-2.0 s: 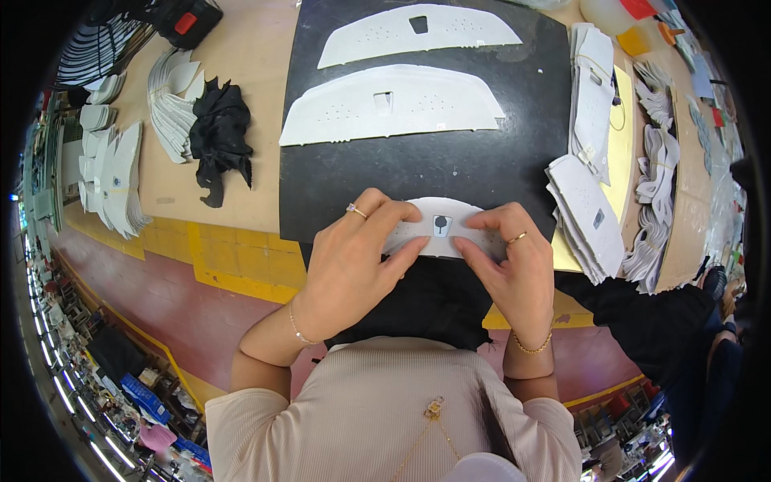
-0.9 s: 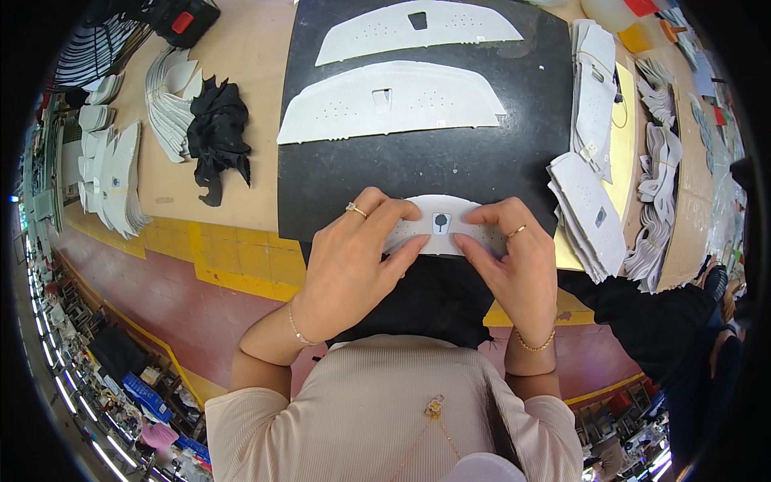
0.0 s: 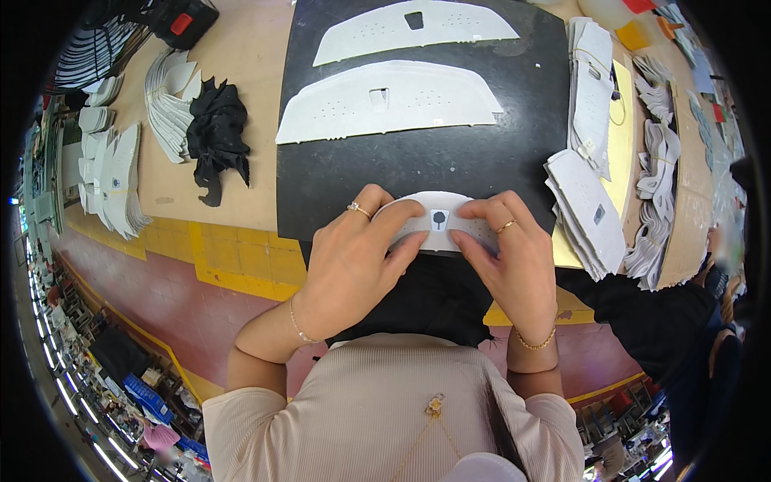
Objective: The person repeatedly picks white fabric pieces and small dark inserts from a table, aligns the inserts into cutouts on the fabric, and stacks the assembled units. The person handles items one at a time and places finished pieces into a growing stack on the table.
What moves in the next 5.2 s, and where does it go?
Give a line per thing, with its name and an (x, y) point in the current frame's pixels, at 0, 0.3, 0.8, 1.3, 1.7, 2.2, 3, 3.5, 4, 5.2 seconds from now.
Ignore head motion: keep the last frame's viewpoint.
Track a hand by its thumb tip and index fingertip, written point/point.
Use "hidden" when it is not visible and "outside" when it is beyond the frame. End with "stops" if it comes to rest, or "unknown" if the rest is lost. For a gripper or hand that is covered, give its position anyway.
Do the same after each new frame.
white fabric piece with cutout: (438, 221) (438, 219) (432, 215) (432, 205) (430, 205) (421, 213) (600, 213) stops
small dark insert: (438, 219) (438, 218) (438, 218) (425, 207) (428, 208) (430, 213) (602, 206) stops
small dark insert: hidden hidden hidden hidden hidden hidden hidden hidden (711, 162) (434, 206)
left hand: (416, 236)/(413, 214) (418, 235)/(416, 211) (406, 253)/(413, 222) (394, 253)/(418, 224) (396, 259)/(416, 231) (386, 109)/(380, 70) (370, 110)/(365, 73) (366, 114)/(359, 71) (365, 109)/(344, 78) (427, 226)/(429, 207)
right hand: (457, 232)/(466, 212) (459, 232)/(461, 210) (456, 244)/(447, 213) (442, 256)/(438, 215) (446, 254)/(437, 216) (446, 223)/(455, 194) (682, 181)/(685, 172) (696, 148)/(697, 144) (716, 162)/(717, 161) (441, 165)/(430, 145)

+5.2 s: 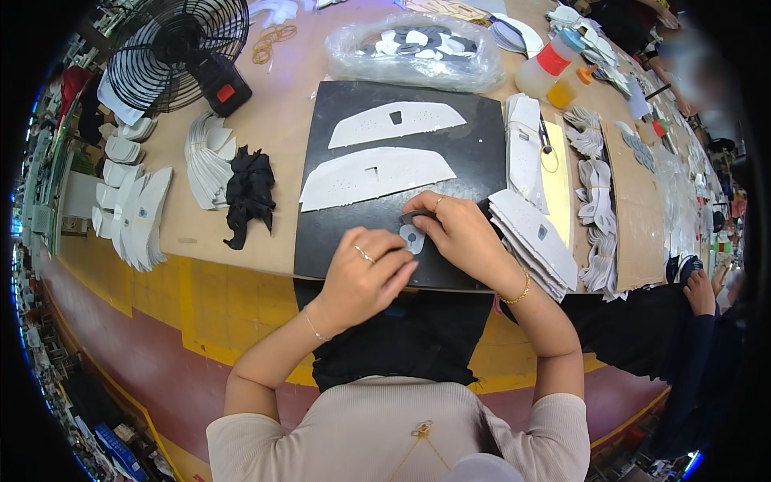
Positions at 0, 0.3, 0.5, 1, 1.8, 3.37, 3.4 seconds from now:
white fabric piece with cutout: (376, 176) (376, 176) (376, 176) (380, 174) (412, 280) (418, 260) (417, 261)
small dark insert: (416, 218) (444, 171) (474, 155) stops
left hand: (409, 266)/(409, 250) (413, 278)/(416, 263) (415, 269)/(424, 253) (350, 192)/(335, 166) (365, 271)/(377, 253) (399, 273)/(387, 256) (400, 274)/(387, 256)
right hand: (416, 220)/(408, 207) (449, 174)/(443, 155) (476, 154)/(472, 134) (424, 177)/(427, 148) (461, 292)/(448, 261) (435, 260)/(438, 243) (435, 261)/(439, 243)

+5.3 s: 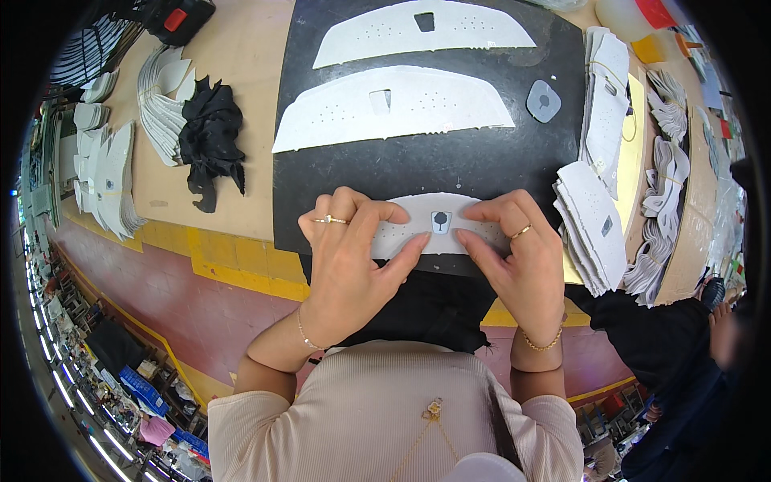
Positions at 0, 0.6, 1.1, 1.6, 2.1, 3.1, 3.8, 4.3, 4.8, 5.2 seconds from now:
white fabric piece with cutout: (441, 224) (441, 223) (440, 221) (440, 206) (437, 201) (416, 197) (576, 242) (601, 230) stops
white fabric piece with cutout: (390, 105) (390, 105) (390, 105) (390, 105) (390, 105) (390, 105) (390, 105) (400, 96) (402, 101) (437, 276)
small dark insert: (441, 222) (441, 222) (440, 221) (439, 218) (439, 211) (432, 208) (591, 267) (599, 258) (606, 250) (612, 243)
small dark insert: (543, 101) (543, 101) (543, 101) (543, 101) (543, 101) (543, 101) (543, 101) (543, 101) (540, 95) (480, 171)
right hand: (463, 235)/(476, 216) (464, 231)/(474, 212) (464, 232)/(473, 211) (462, 225)/(464, 205) (475, 233)/(452, 201) (440, 222)/(453, 180) (605, 272)/(609, 263) (549, 106)/(562, 84) (543, 96)/(550, 88) (498, 170)/(496, 143)

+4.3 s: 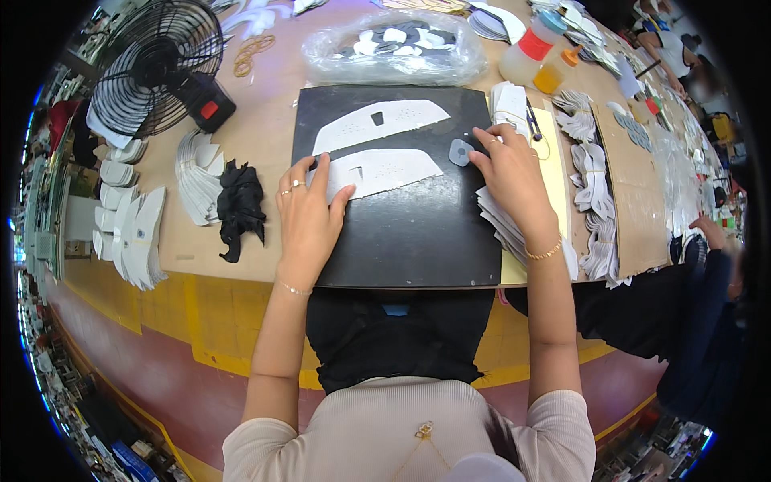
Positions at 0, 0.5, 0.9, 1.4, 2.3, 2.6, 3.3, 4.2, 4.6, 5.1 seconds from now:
white fabric piece with cutout: (369, 172) (370, 174) (409, 282) (425, 322) (406, 309) (402, 276) (406, 259) stops
small dark insert: (538, 249) (543, 241) (547, 235) stops
small dark insert: (460, 152) (460, 150) (421, 205) (395, 245) stops
left hand: (346, 186)/(327, 164) (345, 190)/(345, 180) (370, 293)/(382, 287) (400, 351)/(408, 344) (379, 302)/(375, 300) (370, 274)/(369, 268) (383, 266)/(383, 248) stops
right hand: (472, 157)/(478, 138) (464, 150)/(468, 143) (435, 202)/(430, 186) (413, 304)/(404, 270) (438, 302)/(434, 296) (444, 271)/(430, 257) (416, 264)/(426, 250) stops

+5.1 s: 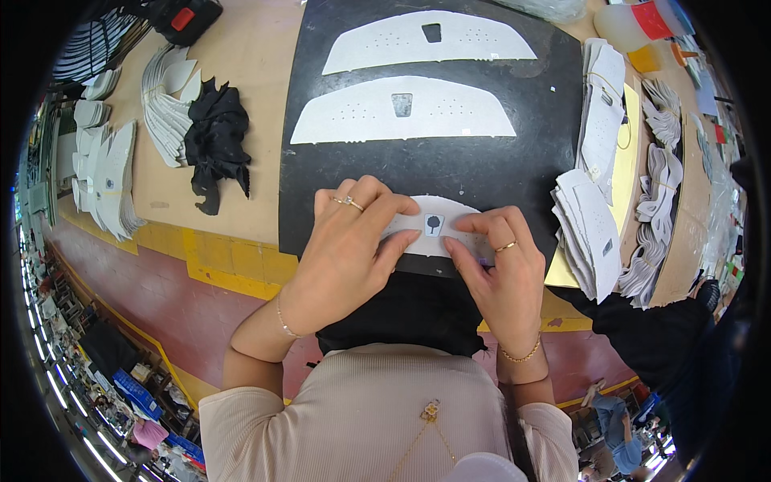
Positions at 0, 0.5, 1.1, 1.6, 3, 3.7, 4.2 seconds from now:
white fabric piece with cutout: (432, 225) (434, 224) (433, 214) (437, 212) (593, 237) stops
small dark insert: (432, 224) (432, 224) (434, 221) (436, 218) (604, 243) stops
left hand: (407, 236)/(411, 212) (404, 236)/(414, 208) (403, 249)/(419, 209) (401, 240)/(425, 204) (353, 112)/(333, 84) (364, 97)/(348, 81) (366, 100)/(352, 79)
right hand: (449, 240)/(463, 225) (451, 238)/(457, 213) (462, 252)/(450, 213) (469, 273)/(439, 235) (639, 241)/(648, 234) (683, 137)/(682, 137) (697, 136)/(697, 135)

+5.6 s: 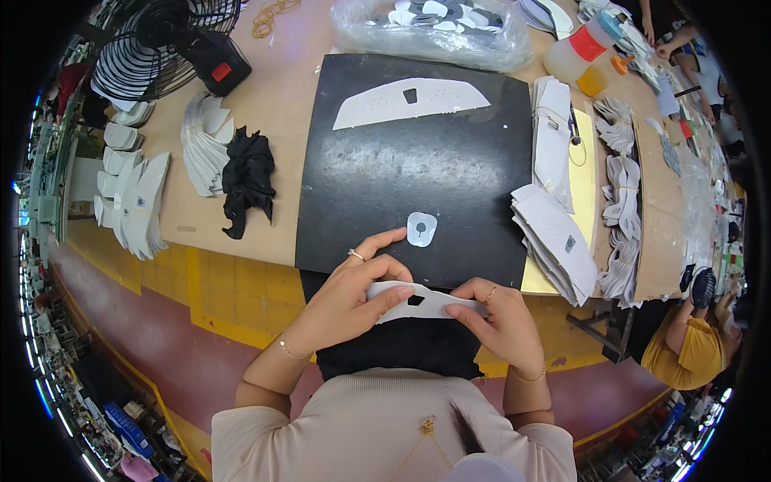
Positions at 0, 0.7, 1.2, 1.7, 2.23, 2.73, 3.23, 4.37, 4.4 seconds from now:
white fabric piece with cutout: (418, 302) (422, 280) (428, 248) (427, 248) (426, 248) (425, 248) (424, 247) (425, 239) (425, 239)
left hand: (410, 293)/(404, 288) (393, 268)/(392, 260) (407, 256)/(405, 236) (407, 254)/(405, 233) (407, 251)/(404, 232) (406, 252)/(404, 232) (405, 252)/(405, 229) (400, 275)/(410, 235) (400, 277)/(410, 237)
right hand: (446, 309)/(451, 301) (462, 268)/(462, 258) (442, 248)/(452, 229) (440, 244)/(451, 229) (441, 243)/(450, 229) (442, 246)/(453, 232) (441, 244)/(448, 227) (449, 269)/(442, 231) (448, 269)/(442, 232)

